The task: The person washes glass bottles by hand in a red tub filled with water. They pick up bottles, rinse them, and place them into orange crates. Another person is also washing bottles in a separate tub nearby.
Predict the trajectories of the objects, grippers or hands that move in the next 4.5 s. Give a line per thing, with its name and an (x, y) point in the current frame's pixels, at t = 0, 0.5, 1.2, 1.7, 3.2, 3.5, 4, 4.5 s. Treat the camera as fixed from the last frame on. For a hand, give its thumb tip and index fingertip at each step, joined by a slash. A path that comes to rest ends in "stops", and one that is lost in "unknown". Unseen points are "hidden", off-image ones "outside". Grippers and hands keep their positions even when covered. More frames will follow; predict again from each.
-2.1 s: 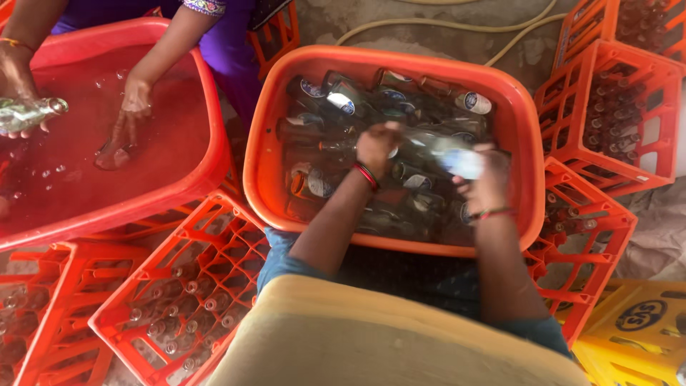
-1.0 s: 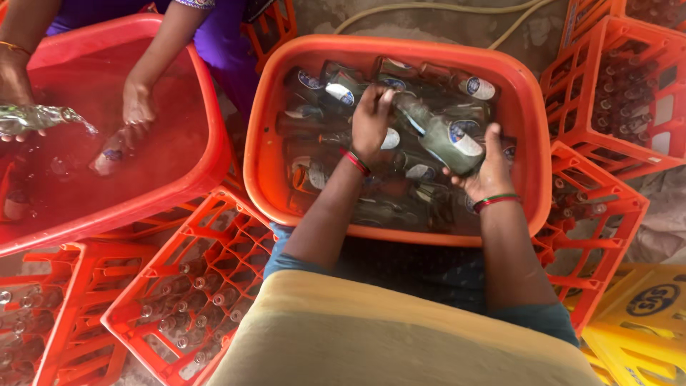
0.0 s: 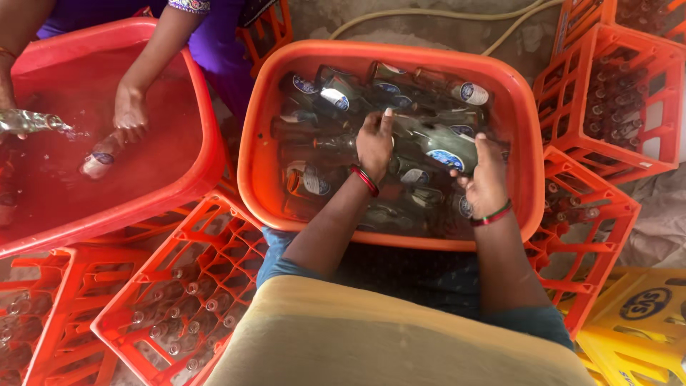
clear glass bottle with blue and white label: (434, 144) (441, 132) (432, 130) (433, 127) (442, 128) (444, 128) (446, 130) (450, 133)
left hand: (397, 108)/(398, 113) (398, 105)/(403, 104) (373, 115)/(382, 114) (370, 115)/(382, 122) (379, 121)/(393, 135) (381, 122)/(395, 136) (382, 122)/(394, 137) (389, 127)/(401, 135)
right hand: (490, 127)/(482, 129) (490, 129)/(471, 133) (471, 121)/(473, 123) (471, 119)/(476, 116) (479, 116)/(494, 111) (480, 117)/(496, 111) stops

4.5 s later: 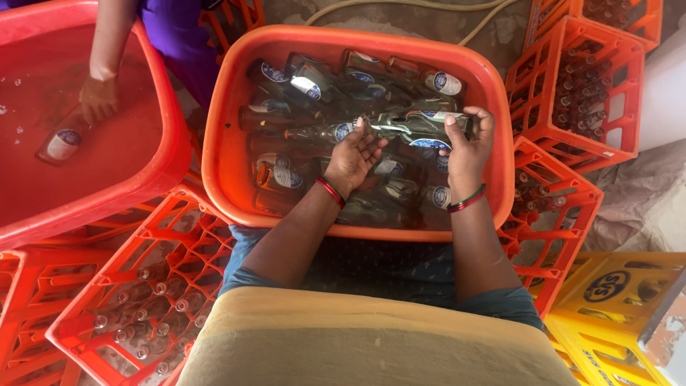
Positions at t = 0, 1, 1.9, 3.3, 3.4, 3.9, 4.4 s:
clear glass bottle with blue and white label: (419, 129) (418, 128) (419, 124) (411, 119) (408, 119) (400, 140) (404, 141)
left hand: (359, 121)/(371, 130) (361, 123)/(368, 128) (359, 123)/(371, 128) (351, 114)/(363, 119) (350, 114)/(359, 118) (355, 125)/(360, 131) (362, 126)/(367, 135)
right hand: (450, 116)/(467, 111) (452, 115)/(466, 112) (454, 113)/(468, 108) (446, 116)/(469, 100) (448, 114)/(460, 111) (426, 134)/(431, 136) (429, 135)/(430, 134)

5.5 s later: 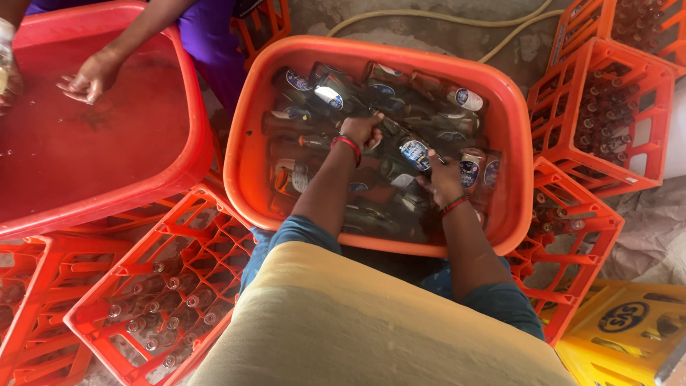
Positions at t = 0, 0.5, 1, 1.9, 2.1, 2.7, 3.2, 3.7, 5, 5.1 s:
clear glass bottle with blue and white label: (407, 146) (420, 127) (432, 125) (440, 128) (438, 129) (439, 129) (448, 138) (624, 196) hidden hidden
left hand: (383, 111)/(380, 123) (405, 95)/(394, 82) (364, 124)/(371, 117) (376, 134)/(382, 138) (377, 136)/(385, 140) (378, 138)/(387, 141) (430, 135)/(422, 112) (582, 203)/(611, 156) (301, 158)/(291, 151) (305, 158)/(297, 147)
right hand: (433, 149)/(433, 156) (444, 136)/(426, 139) (465, 130)/(482, 108) (475, 125)/(497, 102) (473, 127)/(495, 103) (466, 133)/(486, 108) (478, 135)/(485, 118) (611, 196)/(644, 186) (556, 187)/(565, 180) (543, 180)/(549, 171)

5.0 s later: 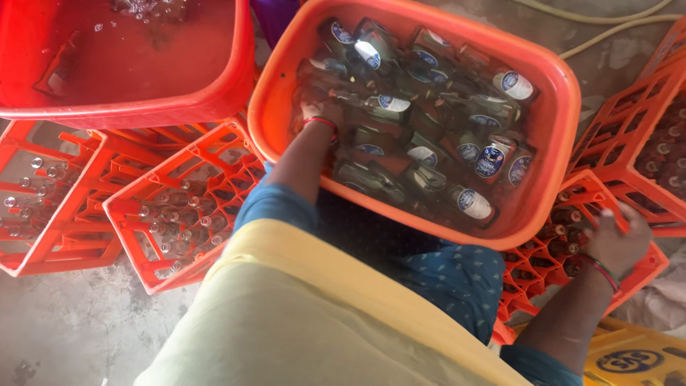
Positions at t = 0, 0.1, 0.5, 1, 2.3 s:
glass bottle with white and blue label: hidden hidden hidden (352, 108) (337, 127)
left hand: (339, 124)/(332, 115) (344, 125)/(339, 113) (348, 143)/(360, 121) (325, 128)/(347, 90) (338, 167)/(352, 160)
right hand: (606, 213)/(620, 207) (591, 200)/(602, 192) (475, 152)/(478, 140) (445, 151)/(446, 141) (452, 152)/(453, 144)

